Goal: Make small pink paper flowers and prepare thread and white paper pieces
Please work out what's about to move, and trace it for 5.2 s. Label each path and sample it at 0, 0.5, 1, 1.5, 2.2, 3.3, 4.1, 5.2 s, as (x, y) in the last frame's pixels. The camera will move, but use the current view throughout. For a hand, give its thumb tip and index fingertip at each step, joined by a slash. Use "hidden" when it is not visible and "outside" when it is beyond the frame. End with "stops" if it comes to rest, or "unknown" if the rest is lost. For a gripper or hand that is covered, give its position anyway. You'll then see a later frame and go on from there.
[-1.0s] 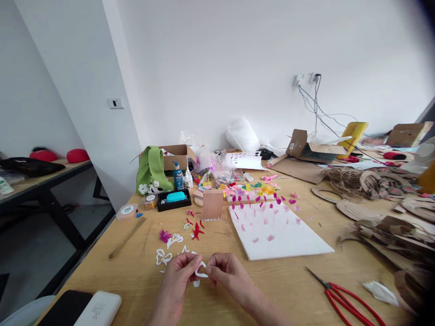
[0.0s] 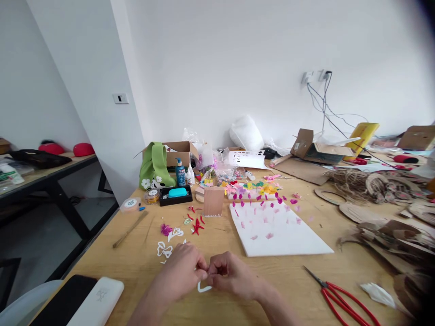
curved white paper strip: (203, 287) (199, 274) (199, 272) (201, 275) (188, 241) (198, 246) (200, 247) (197, 244)
left hand: (201, 275)/(207, 280) (197, 266)/(197, 275) (200, 265)/(198, 272) (204, 265)/(201, 274) (188, 239)/(187, 240) (199, 241)/(196, 245) (202, 244)/(199, 246) (197, 244)/(195, 244)
right hand: (211, 282)/(215, 289) (214, 241)/(210, 259) (206, 256)/(209, 267) (203, 260)/(215, 274) (211, 243)/(211, 255) (201, 256)/(206, 264) (213, 242)/(211, 249) (205, 252)/(203, 256)

